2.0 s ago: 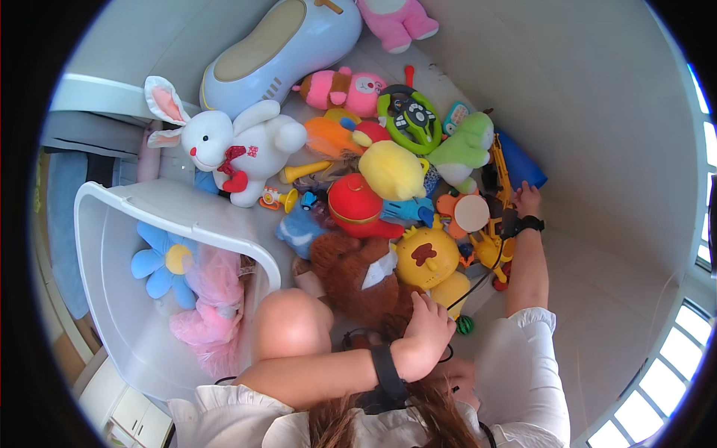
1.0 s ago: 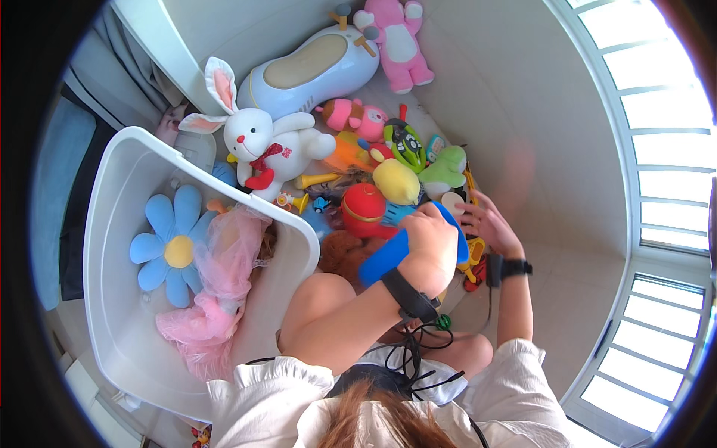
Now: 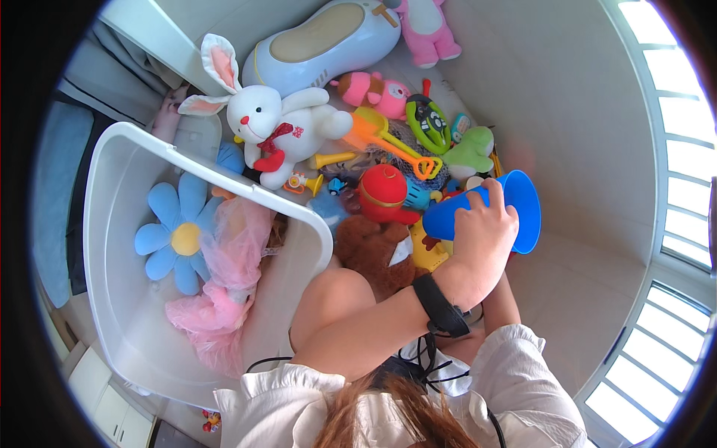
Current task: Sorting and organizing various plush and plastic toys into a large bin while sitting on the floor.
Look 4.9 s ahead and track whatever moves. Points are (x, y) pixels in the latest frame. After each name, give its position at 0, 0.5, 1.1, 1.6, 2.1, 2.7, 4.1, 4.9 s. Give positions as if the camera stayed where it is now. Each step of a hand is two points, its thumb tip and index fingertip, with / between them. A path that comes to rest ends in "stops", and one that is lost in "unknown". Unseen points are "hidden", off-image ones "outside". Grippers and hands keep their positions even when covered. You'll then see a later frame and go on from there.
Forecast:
blue plastic cup with white lettering: (491, 213) (478, 182) (509, 187) (541, 182) (579, 167) (558, 258) (437, 418) hidden
mesh bag with orange and yellow shovels: (387, 142) (387, 142) (387, 140) (411, 156) (525, 280) outside outside outside
left hand: (492, 225)/(493, 216) (482, 195)/(482, 191) (503, 202)/(506, 197) (520, 205)/(525, 191) (550, 213)/(546, 184) (522, 266)/(519, 234) (455, 424)/(486, 370) unknown
right hand: (438, 201)/(450, 183) (409, 178)/(420, 163) (407, 182)/(419, 168) (450, 152)/(435, 159) (511, 240)/(510, 230) (549, 352)/(544, 342) (519, 397)/(533, 366) (490, 375)/(493, 363)

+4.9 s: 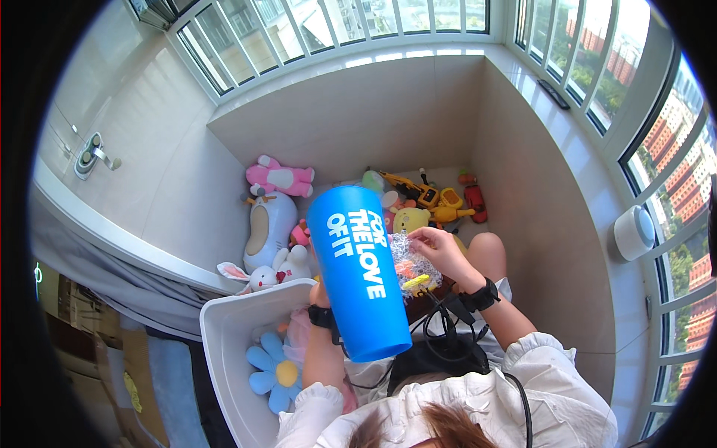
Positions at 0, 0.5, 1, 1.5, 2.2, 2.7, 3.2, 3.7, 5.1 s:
blue plastic cup with white lettering: hidden hidden hidden hidden hidden (307, 246) (334, 257) (397, 259) (376, 270)
mesh bag with orange and yellow shovels: (410, 267) (394, 263) (391, 270) (391, 276) (388, 272) (381, 289) (390, 271) (374, 262) (371, 259)
right hand: (411, 246)/(411, 240) (423, 226)/(426, 228) (427, 243)/(431, 238) (431, 254)/(432, 255) (445, 247)/(420, 222) (410, 278)/(394, 221) (424, 259)/(400, 205) (419, 253)/(385, 198) (485, 199)/(472, 203)

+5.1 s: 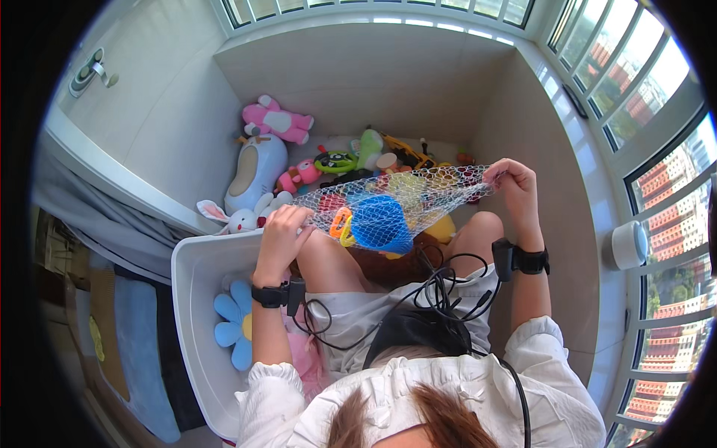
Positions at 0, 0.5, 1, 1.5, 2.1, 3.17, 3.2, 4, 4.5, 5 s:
blue plastic cup with white lettering: (379, 223) (402, 235) (419, 245) (299, 206) (261, 363) (258, 351) (257, 350) (251, 353) stops
mesh bag with orange and yellow shovels: (375, 211) (402, 222) (418, 208) (295, 220) (261, 346) (269, 340) (268, 339) stops
left hand: (313, 230)/(307, 222) (389, 202)/(384, 195) (436, 214)/(415, 162) (219, 272)/(220, 243) (262, 391)/(262, 387) (255, 367)/(256, 373) (252, 367)/(254, 372) (344, 181)/(335, 173) (388, 191)/(386, 180) (359, 163)/(353, 153)
right hand: (502, 174)/(489, 175) (418, 205)/(405, 179) (437, 233)/(409, 224) (473, 228)/(454, 204) (504, 213)/(484, 186) (486, 229)/(471, 205) (486, 229)/(471, 206) (439, 180)/(434, 175) (426, 160)/(423, 156) (353, 174)/(350, 170)

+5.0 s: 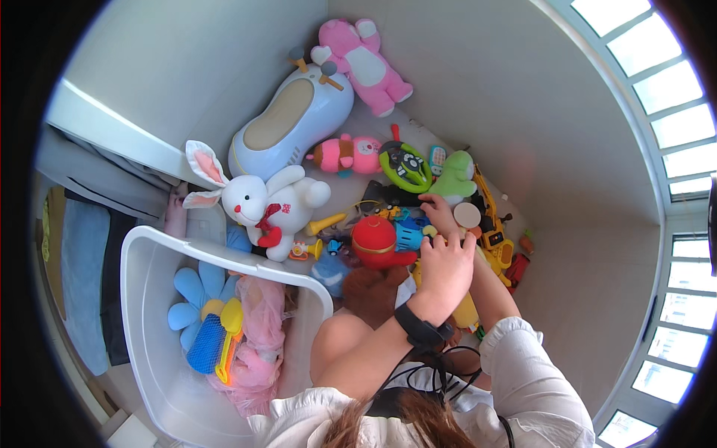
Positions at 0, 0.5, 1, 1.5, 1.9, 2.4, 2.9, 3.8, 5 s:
green toy steering wheel: (404, 165) (405, 165) (406, 171) (459, 149) (540, 235) (347, 345) (199, 295) (217, 285) (217, 294)
left hand: (463, 256)/(465, 236) (458, 254)/(457, 229) (461, 250)/(461, 230) (477, 213)/(449, 168) (528, 275)/(497, 214) (291, 376)/(283, 345) (202, 310)/(205, 305) (204, 291)/(213, 290) (476, 249)/(462, 231)
right hand: (423, 206)/(421, 197) (398, 191)/(405, 176) (405, 203)/(412, 189) (459, 215)/(464, 201) (532, 294)/(544, 278) (556, 370)/(564, 359) (517, 384)/(533, 369) (507, 387)/(525, 370) (559, 313)/(563, 289)

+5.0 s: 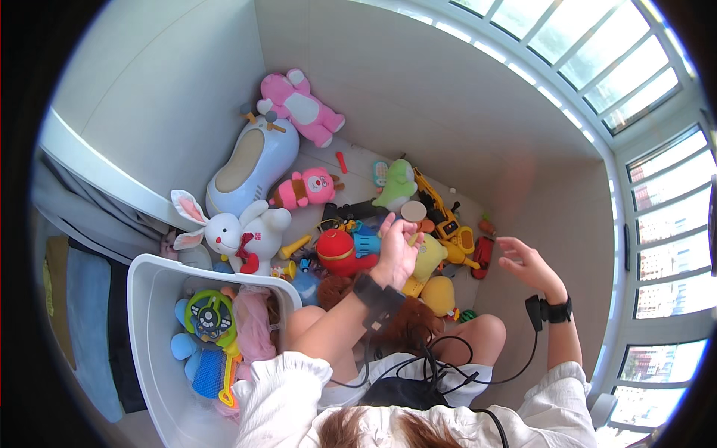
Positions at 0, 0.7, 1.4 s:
left hand: (406, 226)/(394, 216) (383, 217)/(378, 209) (362, 207)/(354, 195)
right hand: (504, 261)/(501, 240) (364, 267)/(368, 252) (370, 219)/(372, 202)

